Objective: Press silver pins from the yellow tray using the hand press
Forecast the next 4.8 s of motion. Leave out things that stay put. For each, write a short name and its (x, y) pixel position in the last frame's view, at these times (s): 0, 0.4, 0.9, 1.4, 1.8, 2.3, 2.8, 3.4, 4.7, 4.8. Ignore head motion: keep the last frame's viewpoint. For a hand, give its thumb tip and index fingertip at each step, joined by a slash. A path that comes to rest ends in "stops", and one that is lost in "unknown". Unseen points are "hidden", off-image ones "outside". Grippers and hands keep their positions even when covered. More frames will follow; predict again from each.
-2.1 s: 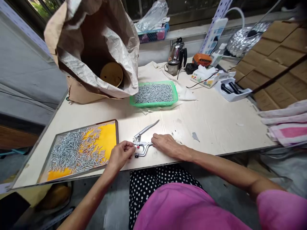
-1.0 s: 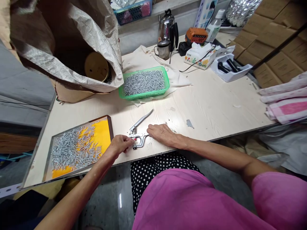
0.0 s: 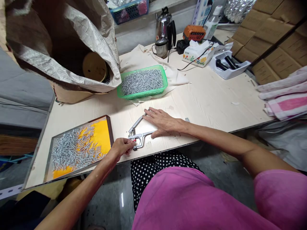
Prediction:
silver hand press pliers: (141, 135) (140, 135) (140, 135) (141, 129) (133, 141) (132, 141) (122, 139) (122, 139) (139, 136) (139, 136)
left hand: (140, 143)/(134, 147) (140, 142)/(134, 147) (147, 135)/(144, 123) (148, 130)/(147, 126) (151, 147)/(148, 135) (159, 145)/(155, 133) (95, 147)/(100, 143) (105, 129)/(108, 129) (139, 143)/(134, 146) (139, 143)/(134, 146)
right hand: (152, 137)/(143, 118) (149, 135)/(145, 121) (150, 135)/(148, 124) (150, 128)/(151, 127) (150, 131)/(150, 121) (141, 121)/(140, 119) (128, 140)/(129, 142) (138, 106)/(137, 104) (147, 135)/(147, 136) (147, 136)/(147, 135)

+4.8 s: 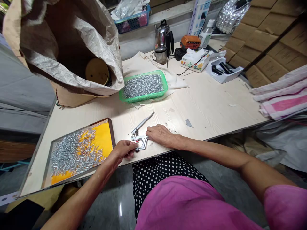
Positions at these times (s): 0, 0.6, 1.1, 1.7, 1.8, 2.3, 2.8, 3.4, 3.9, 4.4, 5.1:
silver hand press pliers: (142, 137) (143, 137) (147, 140) (150, 133) (148, 135) (138, 142) (138, 142) (138, 142) (138, 142) (138, 142) (143, 140)
left hand: (142, 144)/(137, 148) (142, 144)/(136, 149) (150, 139)/(149, 127) (150, 135)/(150, 132) (149, 135)/(149, 127) (157, 171)/(161, 165) (95, 140)/(99, 139) (106, 125)/(108, 127) (106, 125)/(109, 123) (108, 127)/(111, 125) (132, 152)/(134, 154)
right hand: (149, 138)/(149, 137) (150, 138)/(148, 127) (152, 139)/(143, 124) (153, 134)/(153, 131) (154, 136)/(151, 126) (140, 150)/(140, 151) (127, 125)/(125, 125) (147, 112)/(141, 103) (148, 124)/(142, 118) (151, 129)/(146, 128) (155, 137)/(155, 139)

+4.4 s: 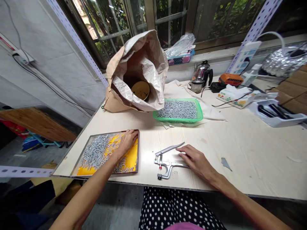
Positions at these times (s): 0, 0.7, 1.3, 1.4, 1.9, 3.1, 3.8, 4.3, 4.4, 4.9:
silver hand press pliers: (169, 164) (170, 163) (173, 162) (173, 163) (175, 163) (176, 166) (182, 166) (184, 157) (184, 157) (174, 160)
left hand: (137, 136)/(138, 136) (154, 171)/(156, 174) (168, 168)/(160, 172) (170, 168)/(161, 173) (171, 170)/(161, 173) (172, 175)/(162, 176) (178, 167)/(178, 151) (179, 156)/(177, 155) (178, 156)/(177, 153) (197, 181)/(194, 164)
right hand: (182, 154)/(176, 151) (182, 163)/(181, 165) (182, 162)/(181, 164) (183, 161)/(182, 164) (184, 161)/(181, 165) (182, 168)/(175, 143) (184, 171)/(181, 154) (183, 156)/(183, 156) (183, 156)/(182, 152) (180, 139)/(180, 138)

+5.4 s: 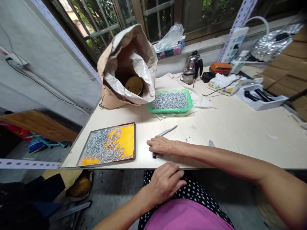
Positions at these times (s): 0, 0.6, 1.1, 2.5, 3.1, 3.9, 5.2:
silver hand press pliers: (161, 141) (161, 141) (163, 145) (166, 145) (166, 146) (168, 145) (161, 144)
small silver pin: hidden hidden (150, 146) (156, 151) (156, 153) hidden hidden
left hand: (182, 180)/(183, 173) (131, 136)/(132, 140) (151, 147)/(149, 145) (161, 151)/(154, 155) (161, 152)/(155, 157) (164, 150)/(162, 144) (176, 154)/(177, 147)
right hand: (154, 150)/(155, 152) (171, 103)/(170, 96) (171, 148)/(169, 148) (175, 148)/(170, 148) (172, 149)/(171, 145) (172, 147)/(171, 139) (170, 130)/(171, 129)

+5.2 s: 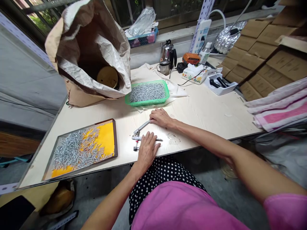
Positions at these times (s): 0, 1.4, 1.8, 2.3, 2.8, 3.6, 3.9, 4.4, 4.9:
silver hand press pliers: (141, 137) (142, 141) (143, 139) (149, 140) stops
left hand: (158, 144)/(158, 137) (96, 136)/(98, 139) (121, 147)/(124, 149) (126, 148)/(129, 149) (144, 144)/(142, 147) (148, 145)/(143, 149) stops
right hand: (150, 122)/(151, 121) (150, 126)/(147, 125) (153, 141)/(152, 140) (159, 137)/(158, 138) (159, 137)/(158, 138) (160, 136)/(158, 138) (158, 135)/(157, 137) (157, 141)/(147, 124) (155, 140)/(152, 125)

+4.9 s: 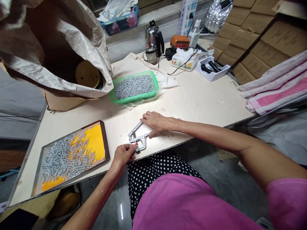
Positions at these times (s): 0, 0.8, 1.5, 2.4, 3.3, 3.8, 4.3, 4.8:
small silver pin: hidden hidden hidden hidden (105, 142) (130, 147) stops
left hand: (140, 144)/(136, 150) (146, 137)/(146, 124) (143, 134)/(140, 124) (83, 144)/(87, 145) (107, 143)/(106, 142) (133, 144)/(130, 150) (135, 146)/(129, 153) (136, 145)/(131, 151)
right hand: (148, 137)/(143, 122) (153, 138)/(152, 125) (153, 138)/(149, 122) (134, 148)/(134, 152) (136, 104)/(133, 100) (147, 140)/(148, 141) stops

